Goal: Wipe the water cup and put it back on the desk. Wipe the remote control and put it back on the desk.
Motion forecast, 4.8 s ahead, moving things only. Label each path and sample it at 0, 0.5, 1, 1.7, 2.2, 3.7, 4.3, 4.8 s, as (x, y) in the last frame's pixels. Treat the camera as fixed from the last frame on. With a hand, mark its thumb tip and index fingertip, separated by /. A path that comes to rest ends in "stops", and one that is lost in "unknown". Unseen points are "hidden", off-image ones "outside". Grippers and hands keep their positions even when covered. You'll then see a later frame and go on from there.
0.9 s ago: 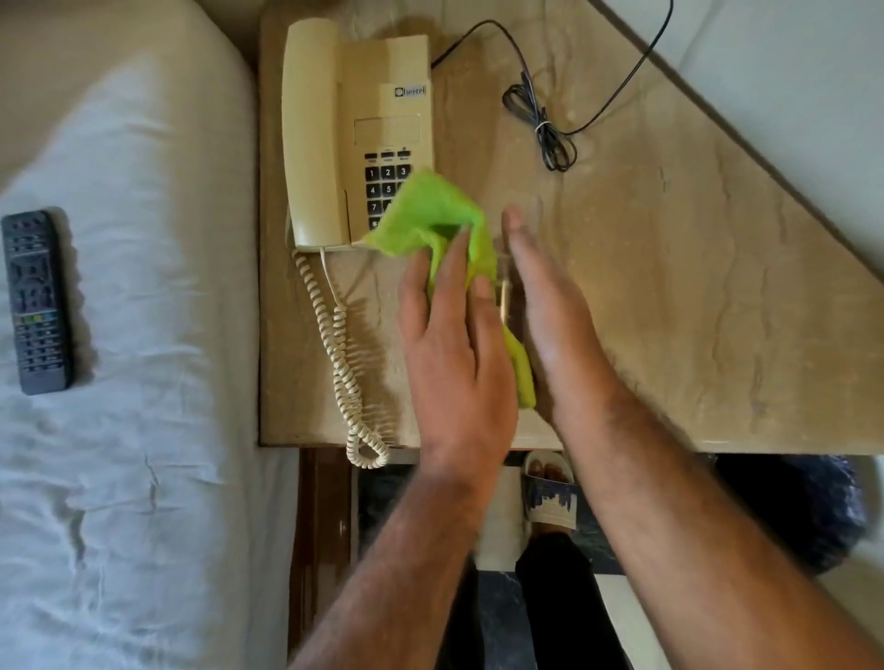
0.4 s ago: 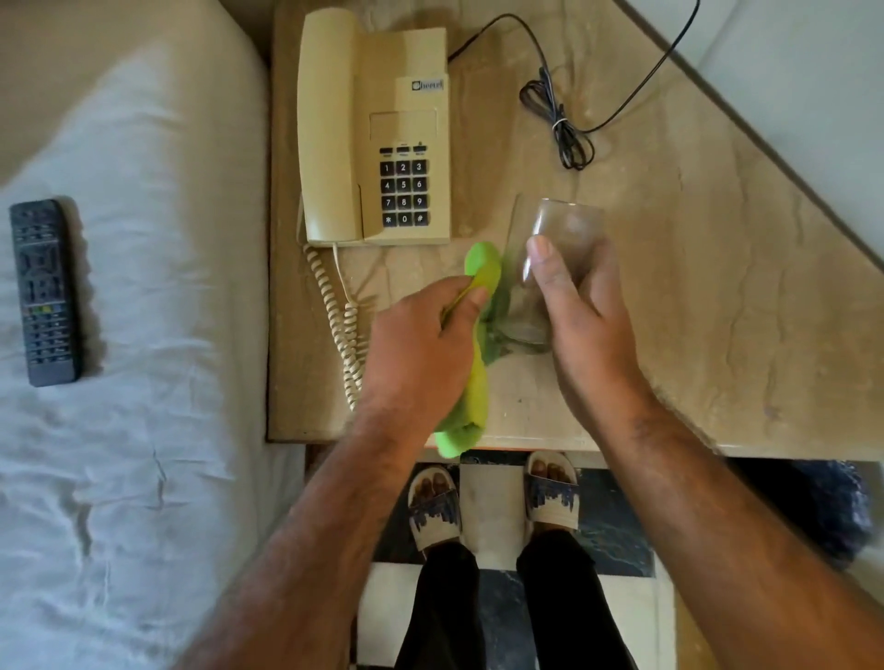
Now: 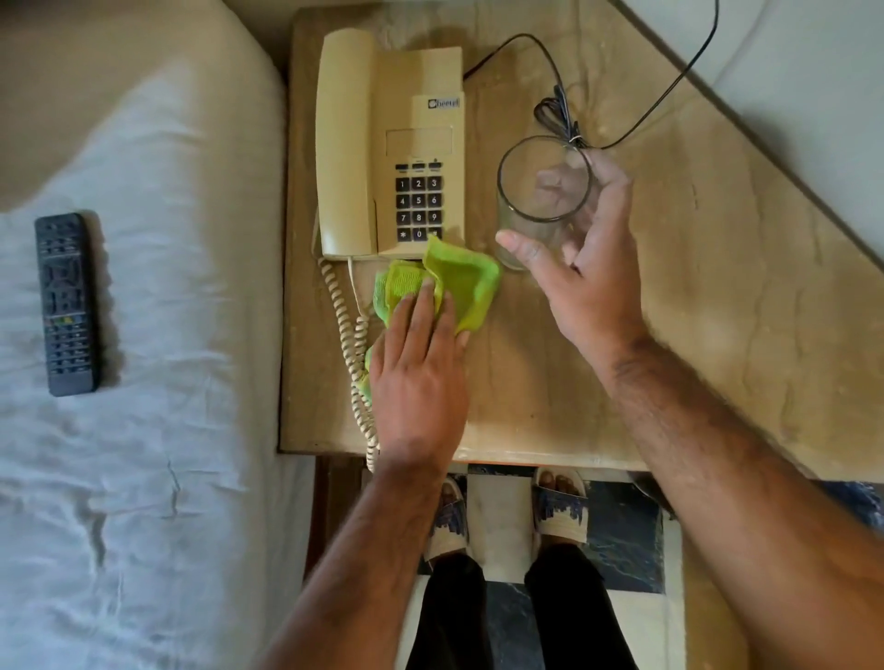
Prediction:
green cleaning cloth: (442, 293) (442, 293) (425, 337) (425, 337) (425, 337) (614, 395) (562, 345) (451, 329)
black remote control: (66, 304) (66, 304) (66, 304) (138, 303) (516, 365) (606, 427) (548, 460) (580, 338)
left hand: (459, 335)/(439, 294) (464, 339)/(435, 293) (399, 317)/(381, 284) (178, 343)/(147, 331) (522, 409)/(493, 367) (607, 413)/(600, 366) (544, 327)/(538, 298) (447, 341)/(434, 303)
right hand: (503, 234)/(571, 169) (520, 275)/(576, 211) (529, 295)/(577, 238) (532, 299)/(574, 245) (538, 322)/(473, 344) (599, 359)/(572, 381) (564, 375)/(523, 371) (596, 303)/(580, 306)

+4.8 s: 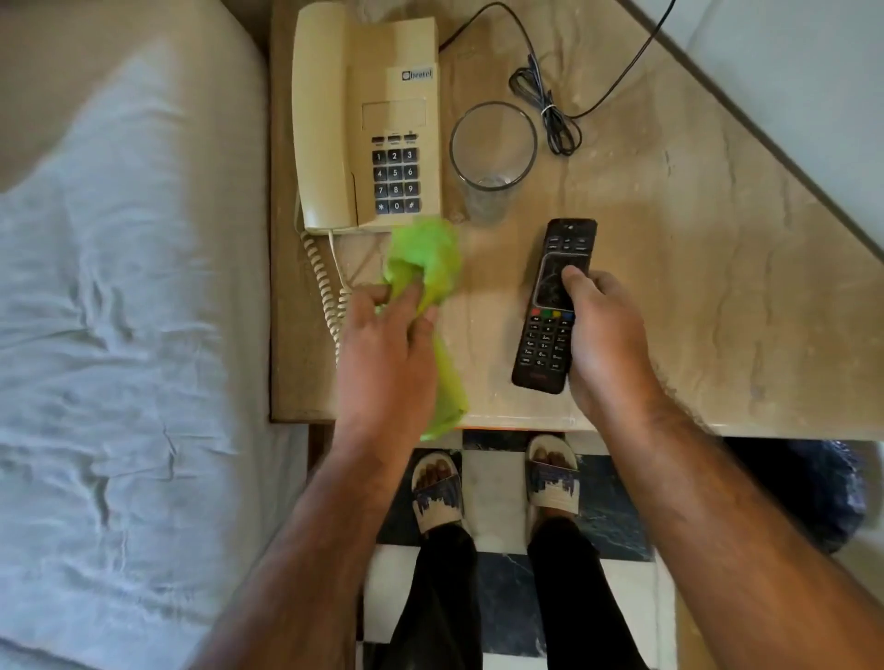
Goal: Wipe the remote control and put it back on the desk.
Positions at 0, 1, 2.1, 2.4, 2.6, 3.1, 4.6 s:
green cleaning cloth: (427, 297) (411, 302) (411, 302) (411, 302) (424, 286) (419, 318) (444, 435)
black remote control: (554, 305) (548, 287) stops
wooden desk drawer: hidden hidden (455, 476) (461, 489) (461, 489) (461, 489) (456, 452)
left hand: (423, 308)/(411, 273) (473, 471)/(476, 484) (484, 514)/(481, 519) (372, 314)/(373, 325) (411, 282)/(364, 277) (431, 326)/(406, 305) (400, 464)/(429, 457)
right hand: (569, 270)/(555, 274) (586, 287)/(619, 231) stops

